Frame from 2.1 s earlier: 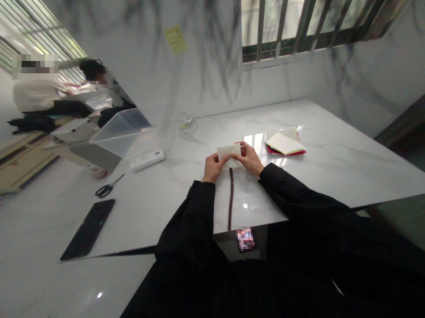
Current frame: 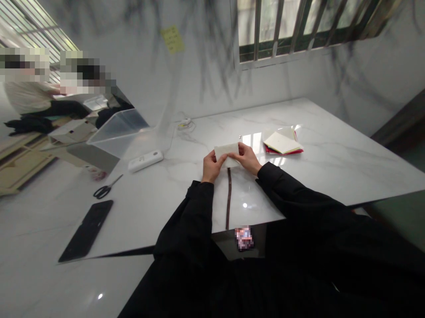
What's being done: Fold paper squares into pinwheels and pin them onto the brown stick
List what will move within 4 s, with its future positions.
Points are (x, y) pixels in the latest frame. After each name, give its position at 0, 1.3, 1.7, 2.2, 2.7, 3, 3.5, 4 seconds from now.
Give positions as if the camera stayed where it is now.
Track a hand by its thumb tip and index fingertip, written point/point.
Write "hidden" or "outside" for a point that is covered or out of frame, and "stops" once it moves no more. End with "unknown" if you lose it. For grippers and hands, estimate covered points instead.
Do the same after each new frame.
folded white paper pinwheel: (227, 154) (246, 146) (239, 154) (242, 158) (241, 159) (240, 161) (235, 156) (236, 155)
brown stick: (229, 199) (228, 194) (207, 183) (201, 180) (204, 181) (206, 184) (210, 182) (212, 186)
left hand: (229, 154)/(226, 150) (232, 162)/(225, 157) (217, 149)/(218, 148) (204, 145)/(200, 131) (210, 150)/(206, 132) (215, 149)/(211, 135) (222, 153)/(224, 150) (228, 160)/(228, 155)
right hand: (227, 154)/(230, 149) (248, 145)/(244, 144) (240, 155)/(240, 153) (242, 157)/(243, 155) (242, 159)/(243, 158) (241, 160)/(242, 159) (236, 155)/(237, 154) (236, 154)/(236, 153)

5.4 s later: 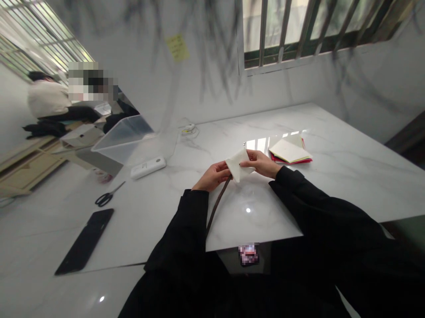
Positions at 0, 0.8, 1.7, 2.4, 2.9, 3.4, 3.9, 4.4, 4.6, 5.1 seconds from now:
folded white paper pinwheel: (239, 165) (244, 162) (232, 149) (236, 153) (234, 151) (231, 148) (237, 154) (233, 151) stops
brown stick: (216, 203) (218, 199) (212, 194) stops
left hand: (234, 172)/(235, 166) (228, 171)/(222, 171) (223, 170)/(222, 163) (226, 173)/(224, 166) (224, 172)/(223, 164) (223, 171)/(222, 164) (225, 175)/(225, 167) (224, 173)/(223, 165) stops
right hand: (240, 166)/(236, 159) (245, 162)/(243, 154) (250, 162)/(245, 153) (255, 159)/(251, 146) (250, 165)/(246, 167) (242, 174)/(237, 175) (251, 165)/(245, 165) (247, 170)/(241, 169) (243, 175)/(241, 180) (246, 169)/(244, 173)

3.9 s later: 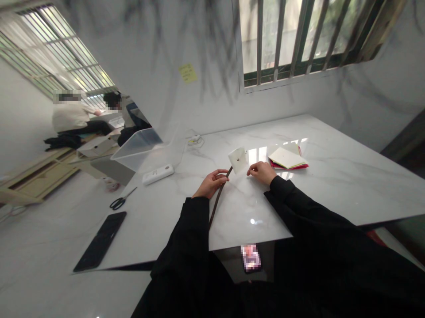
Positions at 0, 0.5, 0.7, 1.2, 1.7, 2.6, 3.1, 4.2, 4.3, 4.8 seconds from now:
right hand: (252, 171)/(247, 171) (248, 176)/(243, 175) (245, 180)/(243, 185) (247, 175)/(246, 179) (257, 168)/(250, 160) (257, 171)/(250, 161) (253, 175)/(247, 178) (257, 170)/(249, 163) (256, 175)/(250, 178) (255, 176)/(249, 176)

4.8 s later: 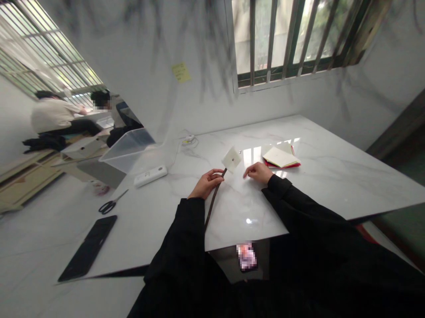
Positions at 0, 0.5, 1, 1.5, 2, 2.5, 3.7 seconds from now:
folded white paper pinwheel: (232, 160) (232, 158) (232, 158) (231, 159) (214, 151) (210, 162) (219, 164)
brown stick: (213, 199) (213, 198) (213, 198) (213, 199) (233, 195) (237, 202) (240, 208)
small metal pin: (233, 160) (232, 159) (232, 159) (231, 160) (213, 151) (211, 162) (219, 164)
left hand: (224, 180)/(223, 173) (224, 180)/(223, 172) (224, 179)/(223, 172) (224, 179)/(223, 172) (223, 172)/(221, 167) (211, 165)/(211, 163) (217, 161)/(220, 160)
right hand: (250, 176)/(244, 176) (252, 170)/(246, 161) (246, 175)/(243, 177) (249, 176)/(245, 180) (230, 178)/(230, 185) (224, 191)/(229, 200) (226, 167)/(226, 169)

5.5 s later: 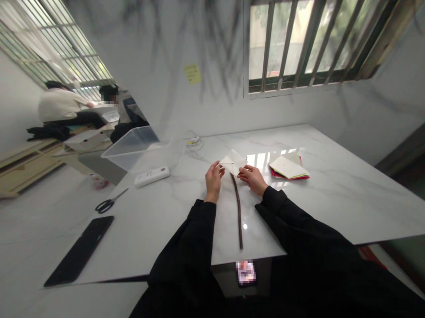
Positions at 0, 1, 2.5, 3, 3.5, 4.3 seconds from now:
folded white paper pinwheel: (232, 163) (229, 181) (232, 182) (233, 182) (233, 182) (235, 179)
left hand: (222, 165)/(220, 162) (234, 178)/(231, 172) unknown
right hand: (236, 168)/(241, 171) (233, 178)/(233, 177) (236, 180)/(235, 181) (236, 181)/(235, 181) (237, 181)/(235, 181) (237, 174)/(238, 173)

